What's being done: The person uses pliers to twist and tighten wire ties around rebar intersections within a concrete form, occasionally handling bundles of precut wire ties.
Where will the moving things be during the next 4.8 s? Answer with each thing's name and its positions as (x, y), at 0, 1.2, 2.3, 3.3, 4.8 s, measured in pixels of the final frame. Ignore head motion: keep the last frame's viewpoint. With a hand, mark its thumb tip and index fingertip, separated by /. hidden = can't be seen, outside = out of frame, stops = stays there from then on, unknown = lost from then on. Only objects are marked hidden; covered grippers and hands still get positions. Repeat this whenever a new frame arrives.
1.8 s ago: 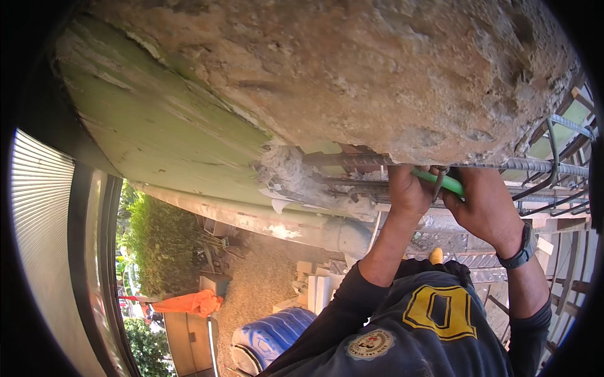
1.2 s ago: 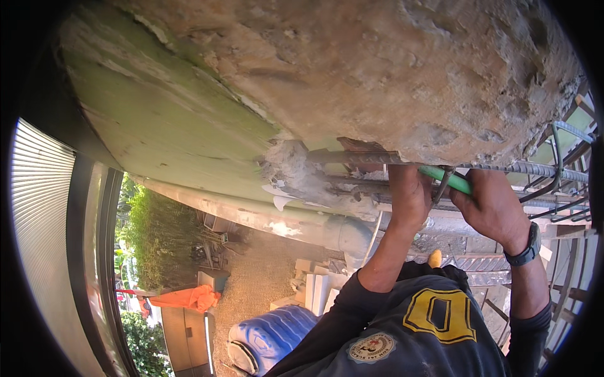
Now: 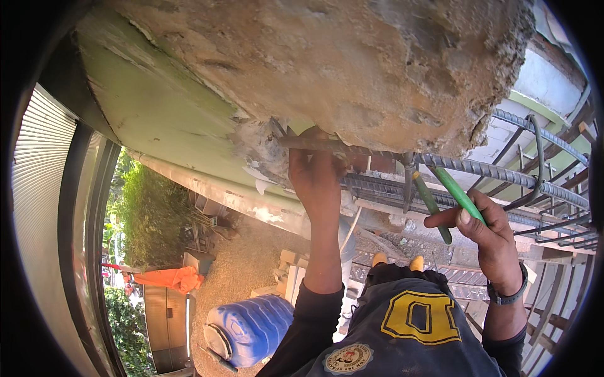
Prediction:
green-handled pliers: (429, 181) (445, 247) (354, 195) (341, 194) (333, 200)
left hand: (321, 136)/(316, 133) (315, 148)/(309, 134) (306, 148)/(313, 152) (305, 157)/(307, 164) (327, 165)/(323, 167)
right hand: (461, 214)/(446, 217) (461, 305)/(458, 299) (366, 237)/(360, 216) (352, 238)/(352, 220) (330, 231)/(329, 220)

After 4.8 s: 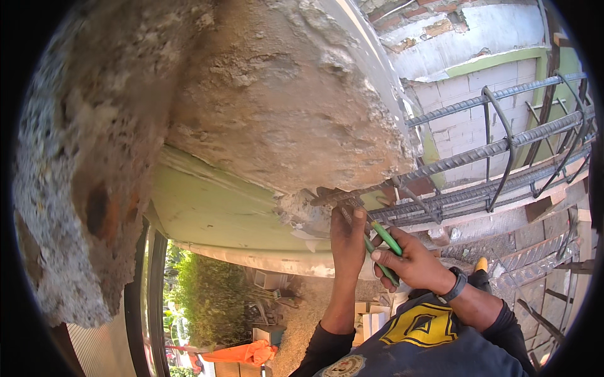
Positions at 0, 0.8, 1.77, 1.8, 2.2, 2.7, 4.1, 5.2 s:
green-handled pliers: (372, 232) (373, 227) (373, 224) (372, 224) (371, 227) (374, 223) (382, 220) (378, 225)
left hand: (358, 206)/(357, 209) (343, 200)/(329, 192) (320, 198)/(313, 193) (320, 198)/(314, 193) (335, 201)/(330, 191) (316, 194)/(325, 179) (418, 213)/(371, 184) (320, 194)/(328, 189)
right hand: (376, 257)/(375, 250) (379, 254)/(383, 238) (391, 257)/(380, 255) (395, 256)/(381, 256) (382, 265)/(385, 258) (392, 238)/(375, 231) (395, 230)/(381, 233) (385, 248)/(387, 250)

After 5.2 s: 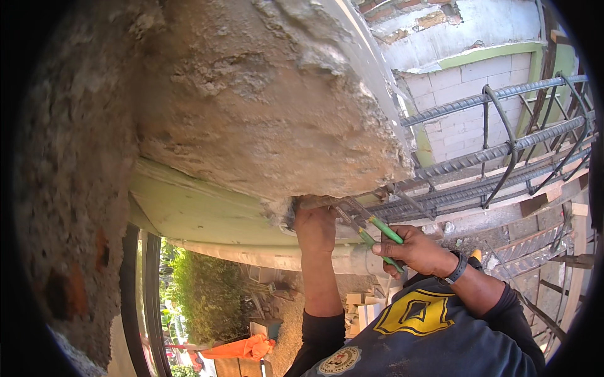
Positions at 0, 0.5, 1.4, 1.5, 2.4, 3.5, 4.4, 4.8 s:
green-handled pliers: (367, 224) (372, 240) (405, 227) (402, 230) (465, 268) (527, 193) stops
left hand: (307, 194)/(315, 189) (306, 193)/(315, 176) (313, 196)/(317, 194) (313, 195)/(313, 190) (324, 188)/(323, 181) (312, 195)/(318, 188) stops
right hand: (375, 249)/(377, 250) (391, 259)/(379, 269) (413, 259)/(404, 260) (410, 260)/(403, 261) (442, 277)/(445, 262) (370, 238)/(363, 224) (324, 181)/(322, 166) (320, 182)/(317, 164)

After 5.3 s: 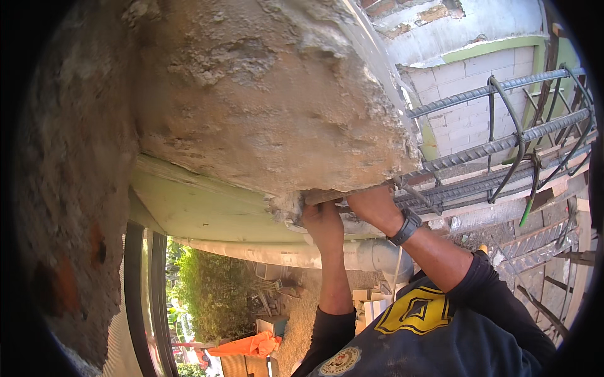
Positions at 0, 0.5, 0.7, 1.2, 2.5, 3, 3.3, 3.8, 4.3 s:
left hand: (326, 190)/(327, 184) (325, 190)/(321, 183) (326, 190)/(325, 183) (327, 184)/(327, 183) (330, 185)/(324, 182) (322, 200)/(331, 194) (320, 198)/(322, 193) (346, 194)/(336, 185) (340, 199)/(338, 187)
right hand: (340, 187)/(338, 175) (338, 195)/(332, 178) (338, 195)/(331, 177) (341, 189)/(336, 176) (334, 202)/(326, 185) (344, 198)/(337, 190) (341, 193)/(337, 180) (335, 185)/(336, 169) (345, 195)/(340, 183)

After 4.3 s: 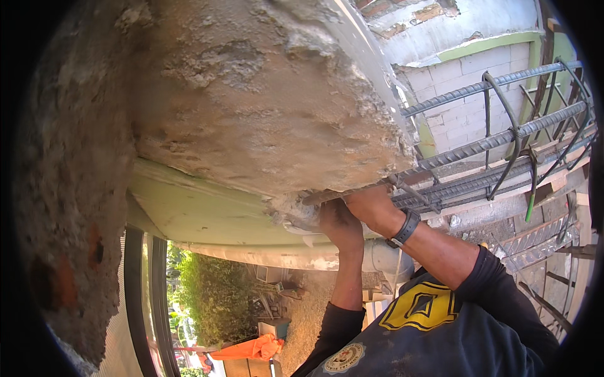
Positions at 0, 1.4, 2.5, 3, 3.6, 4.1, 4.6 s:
left hand: (339, 199)/(336, 188) (311, 212)/(298, 205) (289, 187)/(314, 189) (297, 192)/(309, 203) (293, 188)/(316, 202) (295, 187)/(315, 194) (296, 186)/(314, 182)
right hand: (344, 195)/(339, 183) (324, 196)/(322, 184) (331, 196)/(334, 190) (345, 183)/(336, 165) (335, 172)/(336, 159) (328, 172)/(327, 161) (324, 184)/(325, 177)

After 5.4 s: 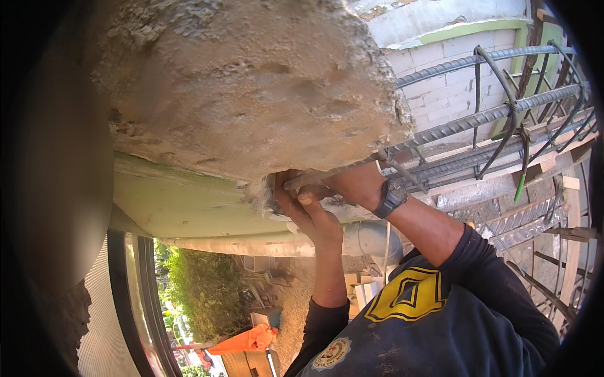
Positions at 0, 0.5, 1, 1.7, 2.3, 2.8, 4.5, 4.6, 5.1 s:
left hand: (291, 196)/(289, 170) (289, 184)/(292, 170) (292, 182)/(290, 175) (291, 182)/(284, 169) (292, 179)/(279, 169) (281, 201)/(267, 197) unknown
right hand: (308, 175)/(305, 157) (312, 163)/(307, 152) (423, 214)/(426, 201) (403, 224)/(405, 217) (547, 191)/(551, 181) (558, 174)/(554, 178) (534, 241)/(529, 249) (531, 237)/(527, 244) (531, 226)/(531, 229)

